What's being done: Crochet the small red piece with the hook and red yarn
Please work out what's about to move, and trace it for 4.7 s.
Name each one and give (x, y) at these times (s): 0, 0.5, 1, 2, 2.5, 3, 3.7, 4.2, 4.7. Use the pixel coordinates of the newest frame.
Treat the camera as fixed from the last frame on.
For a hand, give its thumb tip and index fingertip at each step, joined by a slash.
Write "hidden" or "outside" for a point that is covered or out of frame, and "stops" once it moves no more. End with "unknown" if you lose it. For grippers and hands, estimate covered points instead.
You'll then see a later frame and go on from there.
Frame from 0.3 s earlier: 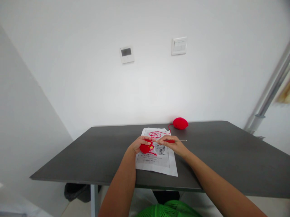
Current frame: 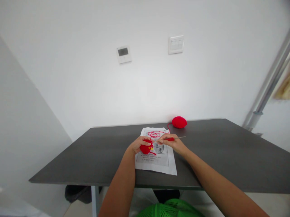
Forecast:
small red crochet piece: (145, 149) (145, 149) (149, 148) (152, 147) (153, 146) (152, 147) (153, 148) (154, 146) (155, 145)
crochet hook with red grip: (169, 139) (169, 140) (170, 138) (168, 141) (170, 138) (171, 138) (170, 140) (166, 142) (166, 146)
left hand: (151, 145)/(152, 142) (150, 145)/(152, 142) (153, 144)/(153, 142) (157, 144)/(157, 138) (155, 140)/(155, 138) (155, 141)/(155, 139) (156, 142)/(155, 138) (156, 139)/(156, 136) (156, 138)/(157, 136)

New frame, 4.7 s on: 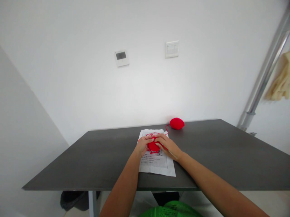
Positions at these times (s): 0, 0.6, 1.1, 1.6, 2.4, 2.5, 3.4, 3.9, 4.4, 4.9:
crochet hook with red grip: (164, 148) (164, 144) (166, 141) (167, 139) (167, 141) (167, 141) (168, 139) (164, 147) (167, 144) (167, 142)
left hand: (155, 140)/(156, 137) (155, 140)/(155, 137) (152, 141)/(154, 139) (152, 142)/(153, 141) (155, 146)/(155, 145) (155, 146)/(156, 145) (154, 136)/(156, 135) (151, 134)/(153, 134) (153, 138)/(153, 139) (155, 140)/(157, 136)
right hand: (157, 144)/(153, 142) (157, 141)/(155, 141) (159, 140)/(157, 141) (159, 140)/(158, 141) (159, 142)/(156, 142) (159, 143)/(156, 142) (160, 137)/(157, 137) (157, 142)/(153, 142) (158, 142)/(155, 142) (158, 140)/(156, 140)

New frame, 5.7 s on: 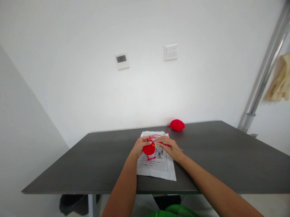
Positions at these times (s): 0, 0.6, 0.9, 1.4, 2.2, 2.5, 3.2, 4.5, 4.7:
small red crochet piece: (149, 149) (146, 150) (145, 151) (144, 151) (144, 152) (142, 152) (147, 152) (152, 149) (152, 149)
left hand: (153, 144)/(155, 136) (151, 145)/(153, 139) (150, 145)/(153, 140) (150, 146)/(152, 142) (149, 147)/(152, 143) (147, 146)/(150, 144) (152, 146)/(153, 143) (154, 143)/(154, 141) (154, 143)/(154, 141)

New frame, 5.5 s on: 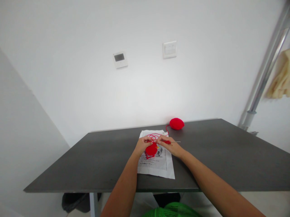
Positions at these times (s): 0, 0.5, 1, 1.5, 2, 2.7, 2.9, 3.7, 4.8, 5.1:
crochet hook with red grip: (166, 142) (163, 145) (165, 146) (162, 150) (160, 151) (165, 143) (166, 141) (171, 136) (167, 141) (166, 145)
right hand: (158, 141)/(159, 145) (156, 144)/(156, 147) (157, 143)/(155, 145) (155, 145)/(151, 145) (154, 144)/(152, 144) (158, 141)/(157, 143) (158, 140)/(158, 143) (162, 137)/(160, 140) (158, 140)/(156, 141) (157, 145)/(153, 144)

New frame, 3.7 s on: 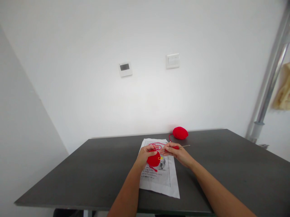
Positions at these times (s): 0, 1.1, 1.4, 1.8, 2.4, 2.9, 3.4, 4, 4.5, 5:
crochet hook with red grip: (175, 148) (172, 152) (170, 157) (170, 159) (168, 157) (168, 156) (165, 161) (168, 157) (170, 155) (170, 155)
left hand: (158, 153)/(158, 148) (156, 155)/(156, 154) (155, 155)/(156, 154) (156, 155)/(157, 155) (159, 155)/(160, 153) (160, 150)/(161, 149) unknown
right hand: (166, 148)/(164, 151) (162, 151)/(159, 152) (161, 157)/(157, 155) (161, 157)/(155, 155) (160, 156)/(156, 156) (161, 152)/(157, 153) (159, 155)/(154, 155) (160, 155)/(157, 155) (161, 152)/(158, 151) (161, 153)/(158, 152)

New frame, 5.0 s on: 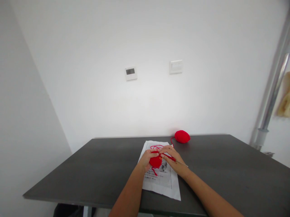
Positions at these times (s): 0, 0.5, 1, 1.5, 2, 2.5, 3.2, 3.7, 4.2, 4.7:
small red crochet piece: (155, 161) (156, 163) (155, 162) (154, 161) (153, 161) (151, 164) stops
left hand: (160, 155)/(161, 153) (160, 157)/(161, 155) (161, 155)/(161, 154) (159, 154)/(160, 151) (159, 154)/(159, 152) (157, 159)/(158, 157) (157, 160)/(157, 160) (157, 159)/(157, 160) (156, 161)/(156, 161) (155, 160)/(155, 160)

